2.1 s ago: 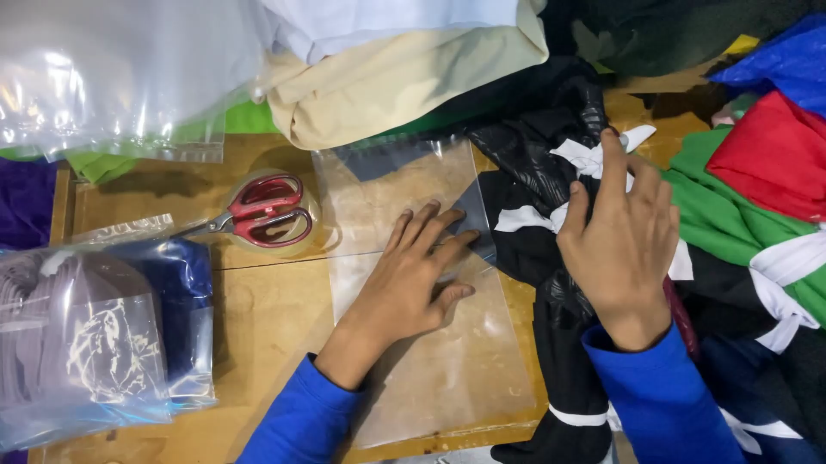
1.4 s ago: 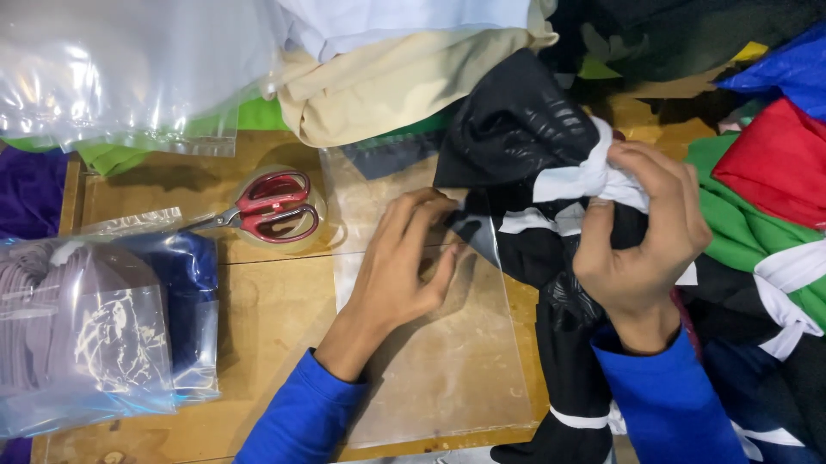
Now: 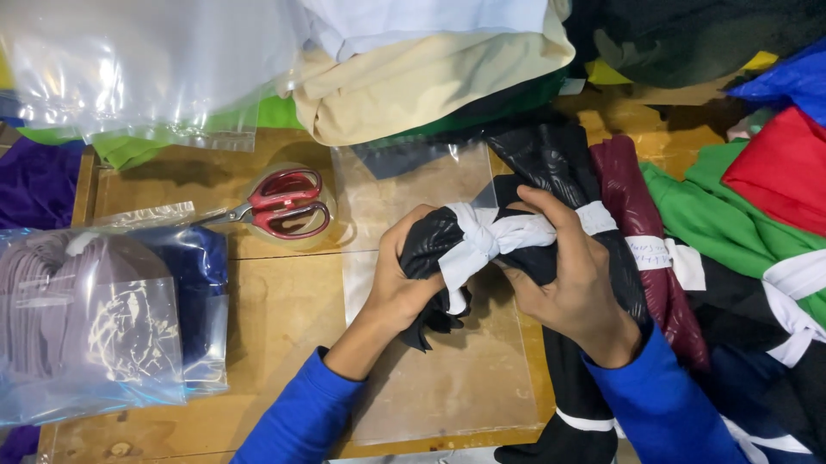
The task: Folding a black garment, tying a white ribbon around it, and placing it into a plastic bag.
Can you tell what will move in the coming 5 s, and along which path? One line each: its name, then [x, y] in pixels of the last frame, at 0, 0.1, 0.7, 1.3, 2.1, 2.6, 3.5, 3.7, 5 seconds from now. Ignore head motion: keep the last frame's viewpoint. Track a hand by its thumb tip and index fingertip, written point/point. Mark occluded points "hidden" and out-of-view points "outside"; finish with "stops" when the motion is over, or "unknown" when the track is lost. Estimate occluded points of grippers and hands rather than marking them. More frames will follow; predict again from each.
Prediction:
black patterned garment: [484, 242] [482, 241] [464, 238] [491, 239] [470, 241] [481, 234] [508, 240] [504, 234] [489, 293]
white ribbon: [484, 240] [479, 236] [487, 221] [519, 212] [470, 247] [470, 238] [477, 253] [485, 227] [469, 259]
left hand: [468, 261]/[458, 231] [470, 262]/[457, 218] [484, 264]/[449, 197] [454, 261]/[474, 191] [421, 275]/[444, 195] [428, 236]/[421, 217] [448, 243]/[449, 222] [457, 258]/[459, 248] [458, 254]/[450, 234]
right hand: [498, 255]/[528, 194] [488, 250]/[527, 194] [450, 313]/[519, 175] [472, 279]/[527, 174] [509, 256]/[498, 210] [523, 237]/[527, 196] [511, 227]/[580, 214] [533, 234]/[590, 174] [482, 242]/[467, 221]

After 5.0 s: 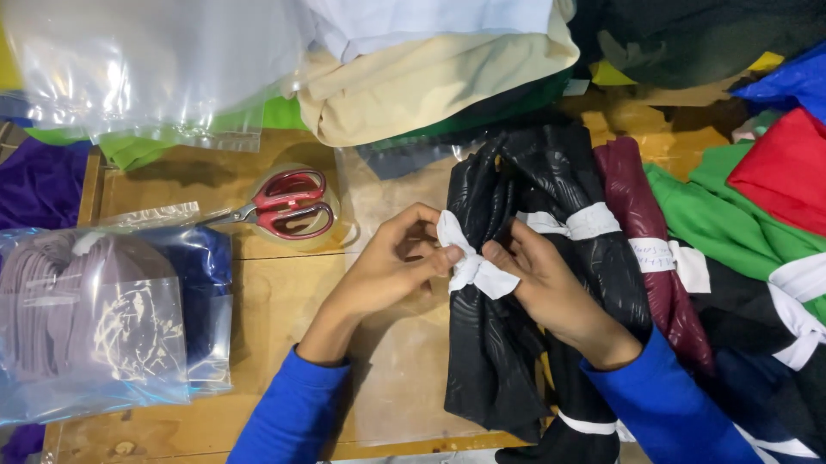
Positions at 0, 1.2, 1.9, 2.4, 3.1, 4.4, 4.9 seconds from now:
black patterned garment: [490, 294] [474, 284] [486, 287] [484, 287] [485, 284] [480, 282] [477, 283]
white ribbon: [470, 260] [438, 245] [459, 251] [433, 236] [468, 252] [450, 244] [458, 257]
left hand: [459, 255]/[451, 235] [428, 247]/[437, 234] [440, 238]/[450, 223] [398, 204]/[382, 177] [468, 265]/[455, 255] [430, 231]/[390, 169] [446, 257]/[454, 252]
right hand: [483, 243]/[468, 222] [463, 290]/[458, 236] [462, 277]/[468, 246] [464, 277]/[467, 242] [463, 292]/[476, 235] [470, 267]/[467, 243] [474, 267]/[465, 252]

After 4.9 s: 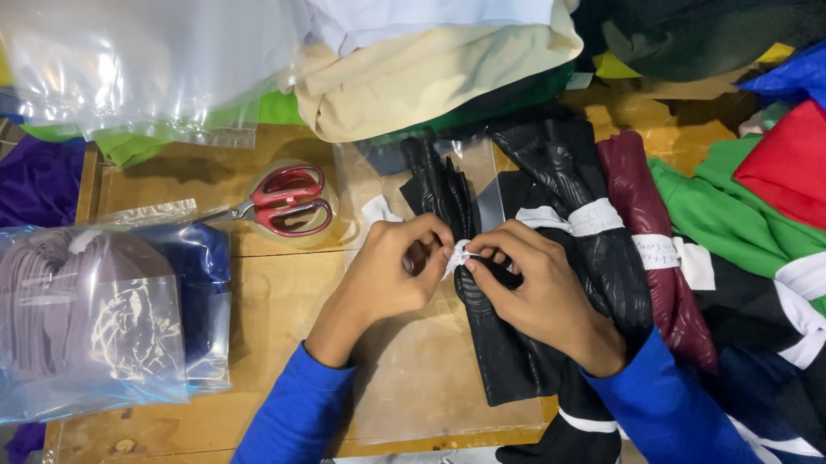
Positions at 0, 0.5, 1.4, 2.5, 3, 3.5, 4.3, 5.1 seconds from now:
left hand: [447, 254]/[455, 249] [447, 264]/[451, 252] [451, 257]/[463, 236] [444, 265]/[437, 259] [441, 251]/[441, 252] [456, 253]/[452, 237] [461, 254]/[463, 227] [444, 265]/[465, 194]
right hand: [475, 264]/[466, 249] [469, 271]/[467, 250] [477, 260]/[476, 250] [478, 258]/[467, 251] [480, 256]/[470, 241] [479, 255]/[471, 241] [487, 246]/[481, 241] [498, 238]/[494, 215]

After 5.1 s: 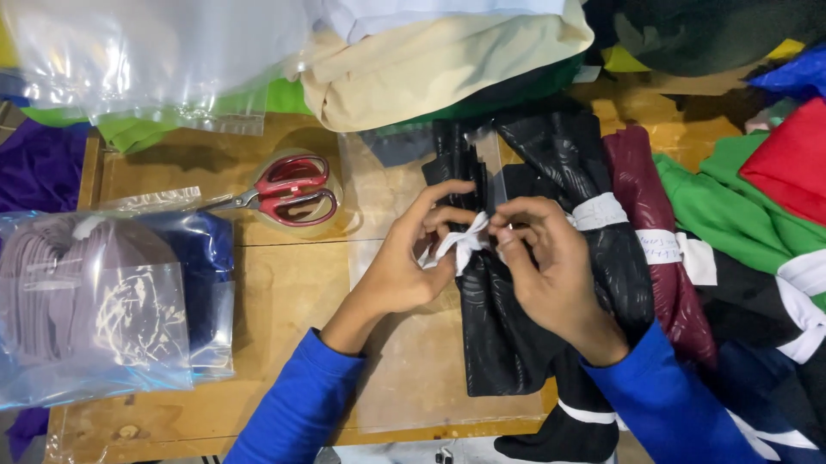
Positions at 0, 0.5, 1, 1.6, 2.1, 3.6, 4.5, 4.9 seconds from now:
black patterned garment: [483, 273] [483, 274] [483, 273] [472, 274] [460, 271] [458, 270] [455, 266] [454, 264]
left hand: [449, 257]/[472, 187] [438, 244]/[480, 211] [431, 224]/[460, 211] [382, 189]/[414, 218] [381, 187]/[404, 193] [418, 229]/[404, 232] [433, 241]/[460, 219] [457, 266]/[484, 224]
right hand: [504, 231]/[500, 208] [487, 248]/[485, 192] [507, 235]/[512, 248] [587, 188]/[541, 233] [640, 186]/[597, 205] [579, 355]/[490, 298] [511, 232]/[496, 232] [490, 245]/[468, 242]

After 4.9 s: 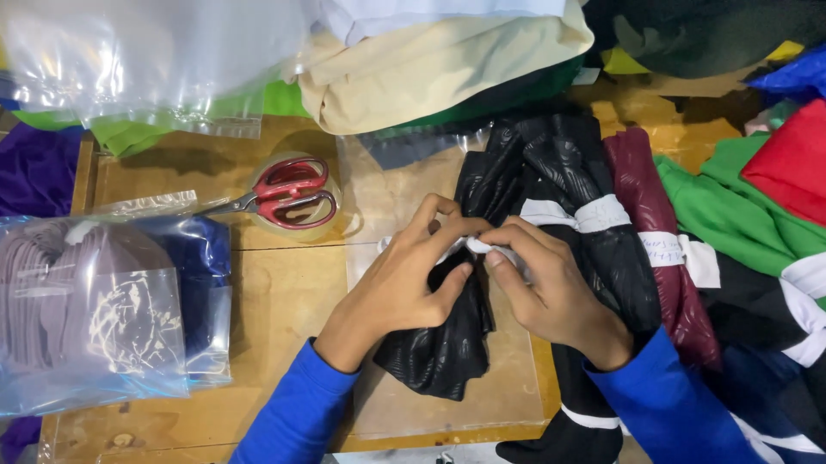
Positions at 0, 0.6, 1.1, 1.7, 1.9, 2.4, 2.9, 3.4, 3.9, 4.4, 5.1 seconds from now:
black patterned garment: [457, 268] [467, 282] [470, 282] [469, 274] [468, 273] [456, 287] [466, 286] [470, 283] [472, 275] [478, 286] [486, 291]
left hand: [460, 271]/[488, 228] [469, 247]/[488, 212] [455, 243]/[471, 217] [440, 217]/[455, 230] [447, 216]/[473, 204] [482, 246]/[490, 222] [444, 220]/[461, 235] [476, 247]/[485, 232] [472, 219]/[485, 227] [491, 249]/[492, 211] [494, 276]/[493, 247]
right hand: [494, 249]/[471, 246] [489, 240]/[491, 242] [478, 243]/[476, 250] [491, 233]/[478, 225] [491, 233]/[476, 234] [473, 275]/[456, 269] [474, 266]/[466, 272] [479, 261]/[469, 271] [502, 227]/[483, 230] [491, 246]/[491, 279] [501, 232]/[500, 218]

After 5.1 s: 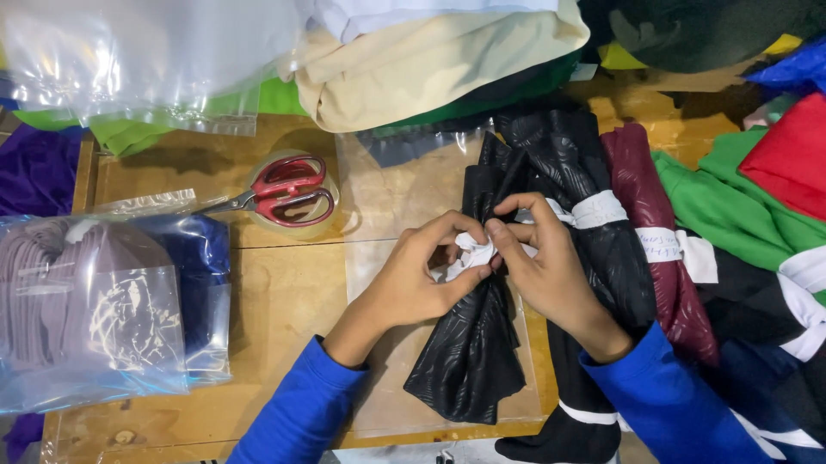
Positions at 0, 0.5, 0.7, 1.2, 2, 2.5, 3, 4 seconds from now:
black patterned garment: [480, 286] [476, 272] [476, 272] [462, 283] [455, 281] [455, 279] [455, 278] [459, 266]
white ribbon: [472, 253] [478, 233] [477, 237] [467, 254] [477, 249] [472, 244] [464, 243] [461, 229]
left hand: [488, 271]/[486, 242] [471, 238]/[476, 224] [469, 233]/[475, 226] [469, 241]/[457, 243] [475, 240]/[464, 232] [470, 232]/[458, 239] [457, 225]/[446, 242] [430, 215]/[425, 234]
right hand: [495, 227]/[493, 213] [484, 238]/[474, 218] [488, 239]/[481, 231] [482, 253]/[474, 265] [469, 265]/[476, 252] [472, 251]/[481, 239] [481, 244]/[484, 241] [506, 227]/[514, 236]

